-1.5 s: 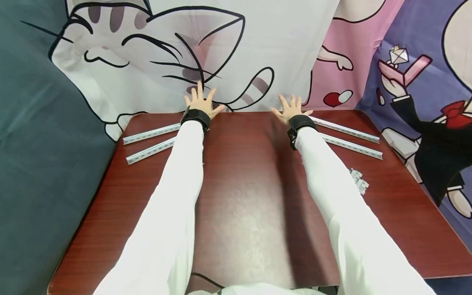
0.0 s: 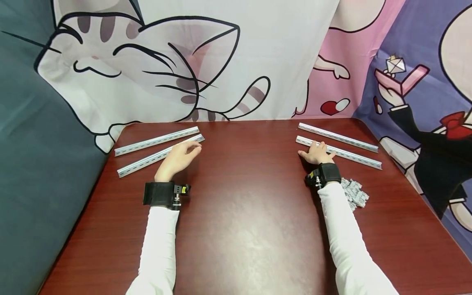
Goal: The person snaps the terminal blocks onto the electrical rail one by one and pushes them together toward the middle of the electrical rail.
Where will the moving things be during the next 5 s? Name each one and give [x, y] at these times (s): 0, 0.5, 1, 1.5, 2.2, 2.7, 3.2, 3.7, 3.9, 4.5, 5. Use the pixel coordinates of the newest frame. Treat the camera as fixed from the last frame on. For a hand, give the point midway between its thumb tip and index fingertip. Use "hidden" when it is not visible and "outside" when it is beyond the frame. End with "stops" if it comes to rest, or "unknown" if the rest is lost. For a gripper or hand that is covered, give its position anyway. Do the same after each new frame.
slotted metal DIN rail: [338, 152] [333, 153] [319, 151] [295, 151] [268, 157] [260, 161] stops
gray terminal block: hidden hidden hidden hidden hidden hidden hidden hidden [339, 176] [273, 164] [227, 161]
left hand: [195, 147] [197, 155] [201, 162] [205, 165] [215, 170] [215, 176] unknown
right hand: [301, 147] [294, 147] [282, 150] [258, 155] [232, 167] [224, 171] [332, 183] [333, 182] [334, 178] [271, 162] [225, 163]

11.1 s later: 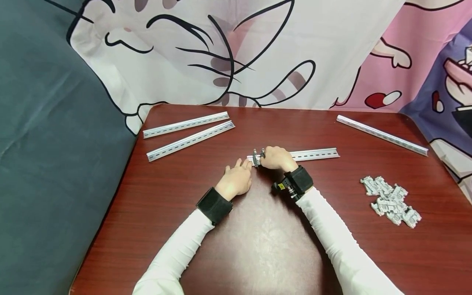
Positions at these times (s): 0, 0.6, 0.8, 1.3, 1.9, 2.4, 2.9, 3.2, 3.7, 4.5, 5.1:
gray terminal block: hidden hidden hidden hidden hidden hidden hidden hidden [372, 172] [337, 155] [324, 151]
right hand: [260, 162] [260, 161] [259, 162] [263, 162] [309, 167] [370, 178] [369, 184] [367, 184] [366, 177] [330, 151] [320, 148]

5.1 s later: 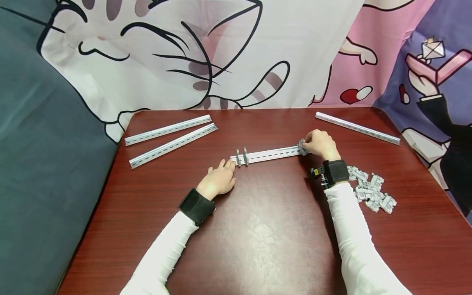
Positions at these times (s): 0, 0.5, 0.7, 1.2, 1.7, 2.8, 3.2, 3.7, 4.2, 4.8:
gray terminal block: [303, 147] [302, 147] [302, 146] [302, 147] [302, 147] [299, 147] [293, 147] [289, 149] [288, 148] [284, 149]
right hand: [299, 145] [299, 146] [299, 146] [298, 146] [297, 146] [295, 150] [291, 151] [287, 151] [286, 152] [282, 152]

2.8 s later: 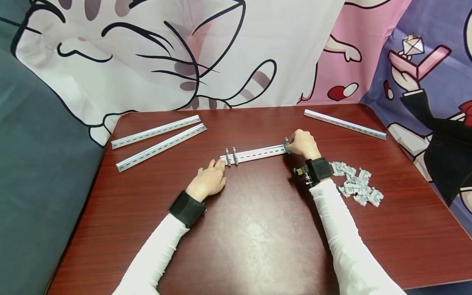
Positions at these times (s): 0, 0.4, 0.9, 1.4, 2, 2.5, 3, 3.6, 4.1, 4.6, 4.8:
gray terminal block: [235, 156] [235, 156] [235, 156] [235, 156] [235, 156] [235, 156] [235, 156] [235, 156] [235, 153] [244, 152] [249, 150]
gray terminal block: [287, 145] [282, 146] [278, 147] [276, 147] [272, 148] stops
right hand: [284, 148] [280, 149] [276, 150] [275, 151] [271, 150] [269, 150] [267, 151] [240, 151] [232, 157] [241, 155] [246, 154]

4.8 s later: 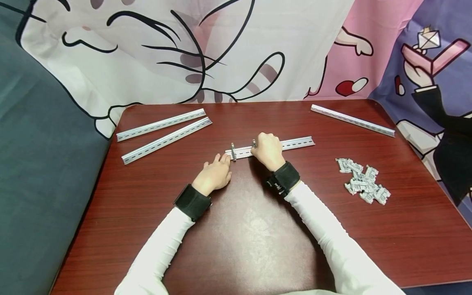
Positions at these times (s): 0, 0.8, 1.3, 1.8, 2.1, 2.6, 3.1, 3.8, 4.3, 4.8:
gray terminal block: [233, 152] [233, 152] [233, 152] [233, 152] [233, 152] [232, 150] [237, 149] [250, 148] [260, 146] [265, 144]
gray terminal block: [254, 146] [266, 145] [269, 144] stops
right hand: [252, 150] [265, 146] [268, 145] [269, 145] [265, 143] [227, 155] [233, 154] [247, 150] [258, 146] [262, 146]

